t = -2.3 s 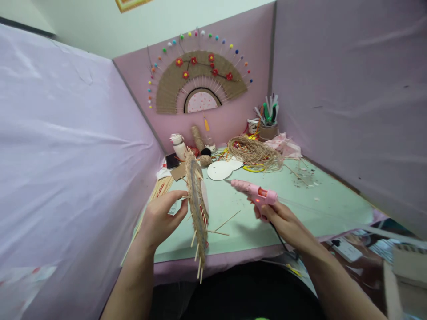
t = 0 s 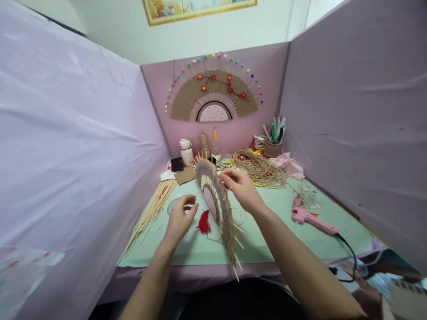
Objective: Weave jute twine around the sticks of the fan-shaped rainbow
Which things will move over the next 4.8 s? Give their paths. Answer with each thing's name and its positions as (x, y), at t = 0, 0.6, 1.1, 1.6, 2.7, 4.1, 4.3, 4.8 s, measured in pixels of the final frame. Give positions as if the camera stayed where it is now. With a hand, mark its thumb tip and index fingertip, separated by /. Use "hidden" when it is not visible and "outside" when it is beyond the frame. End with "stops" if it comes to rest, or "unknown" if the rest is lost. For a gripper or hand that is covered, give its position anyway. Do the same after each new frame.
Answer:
woven fan-shaped rainbow: (218, 204) (226, 202) (204, 180) (201, 182) (202, 184) stops
pink hot glue gun: (308, 217) (308, 217) (308, 217) (303, 212) (322, 207) stops
left hand: (198, 204)/(197, 199) (205, 198)/(202, 195) (189, 182)/(190, 176) (186, 183)/(188, 177) (188, 184)/(187, 178) stops
right hand: (221, 175)/(220, 179) (254, 173)/(253, 179) (250, 178)/(248, 177) (310, 215)/(308, 208) (233, 185)/(233, 187) (234, 190)/(233, 189) (233, 190)/(232, 191) (230, 191)/(230, 191)

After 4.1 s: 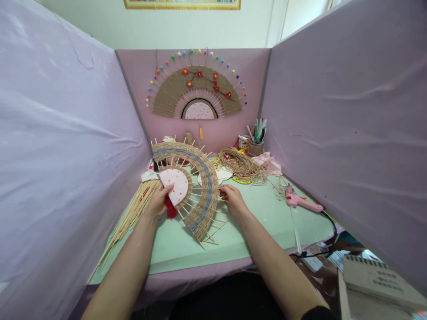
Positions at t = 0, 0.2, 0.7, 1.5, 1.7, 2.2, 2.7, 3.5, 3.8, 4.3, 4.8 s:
right hand: (221, 188)/(219, 188) (220, 189)/(219, 190) (217, 190)/(217, 190) (217, 189)/(218, 192) (216, 190)/(217, 192) (220, 187)/(220, 189) (221, 191)/(222, 186) (222, 186)/(225, 182) (221, 189)/(224, 183) (226, 183)/(228, 183) (229, 178)/(220, 186)

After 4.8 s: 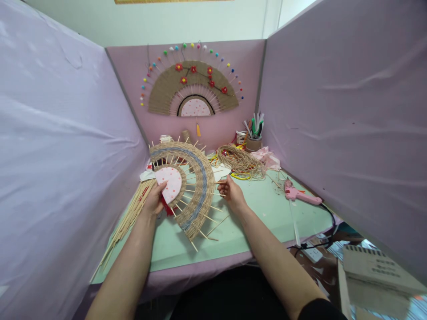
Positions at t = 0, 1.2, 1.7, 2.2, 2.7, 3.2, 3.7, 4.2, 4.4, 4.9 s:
woven fan-shaped rainbow: (185, 185) (189, 193) (178, 178) (181, 177) (171, 171) (169, 171) (184, 179) (185, 179) (185, 181) (191, 191)
left hand: (168, 183)/(169, 176) (174, 187)/(175, 183) (163, 180)/(160, 175) (168, 181)/(163, 175) (161, 179)/(156, 174) (160, 179)/(155, 174) (170, 182)/(166, 175) (171, 183)/(167, 176) (169, 183)/(166, 176) (175, 187)/(173, 179)
right hand: (226, 175)/(218, 183) (222, 183)/(223, 179) (211, 190)/(209, 188) (205, 198)/(205, 195) (204, 199)/(203, 195) (206, 195)/(206, 193) (210, 193)/(210, 190) (209, 195)/(209, 192) (214, 189)/(213, 188) (215, 193)/(216, 191)

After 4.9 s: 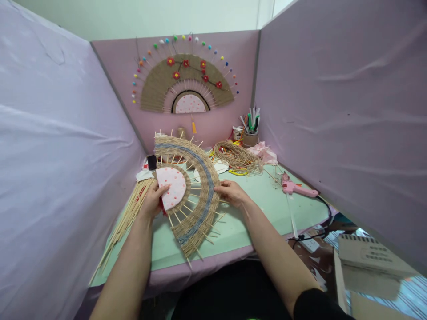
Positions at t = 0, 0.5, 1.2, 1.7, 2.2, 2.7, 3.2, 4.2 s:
woven fan-shaped rainbow: (188, 189) (190, 197) (191, 207) (190, 220) (190, 226) (190, 231) (193, 235) (177, 169)
left hand: (171, 186)/(170, 178) (173, 189)/(172, 182) (175, 194)/(176, 186) (177, 200)/(182, 190) (178, 206)/(184, 197) (178, 211)/(186, 200) (182, 215)/(191, 205) (172, 187)/(169, 182)
right hand: (212, 190)/(214, 189) (215, 186)/(216, 185) (218, 184)/(221, 184) (219, 188)/(219, 185) (220, 185)/(223, 184) (221, 184)/(223, 183) (222, 180)/(224, 184) (235, 171)/(236, 172)

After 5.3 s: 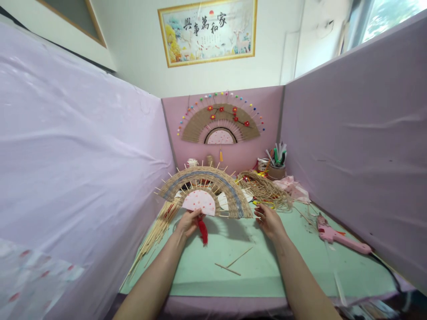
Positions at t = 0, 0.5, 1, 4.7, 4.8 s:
woven fan-shaped rainbow: (204, 190) (205, 190) (202, 201) (217, 235) (217, 235)
loose bundle of jute twine: (264, 189) (264, 189) (264, 189) (278, 169) (280, 163)
left hand: (202, 209)/(199, 205) (203, 209)/(200, 205) (201, 225)/(195, 212) (251, 236)/(256, 237) (251, 236)/(256, 237)
right hand: (258, 203)/(258, 205) (257, 205)/(257, 206) (259, 203)/(260, 205) (278, 140)/(276, 141) (280, 135)/(280, 136)

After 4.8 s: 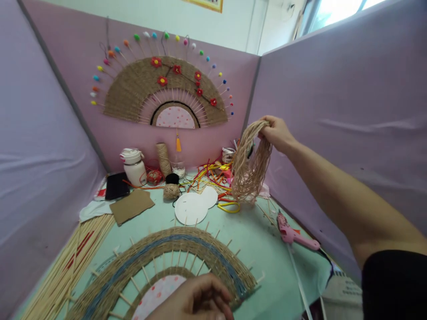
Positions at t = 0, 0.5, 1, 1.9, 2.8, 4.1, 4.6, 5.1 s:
loose bundle of jute twine: (251, 162) (261, 133) (283, 117) (271, 153) (230, 180) (222, 190) stops
small ball of jute twine: (171, 192) (171, 192) (171, 192) (171, 192) (171, 192) (158, 186) (152, 187) (149, 191)
left hand: outside/(232, 303) (215, 271)/(215, 259) (206, 233)/(201, 225) (208, 197)/(207, 201) (181, 236)/(190, 227) (162, 189)/(158, 181) (154, 186)/(151, 182) (142, 193)/(152, 182)
right hand: (256, 128)/(256, 128) (272, 79)/(274, 82) (315, 32)/(312, 43) (275, 95)/(275, 103) (219, 152)/(217, 152) (199, 161)/(199, 164) (203, 151)/(202, 154) (203, 162)/(204, 156)

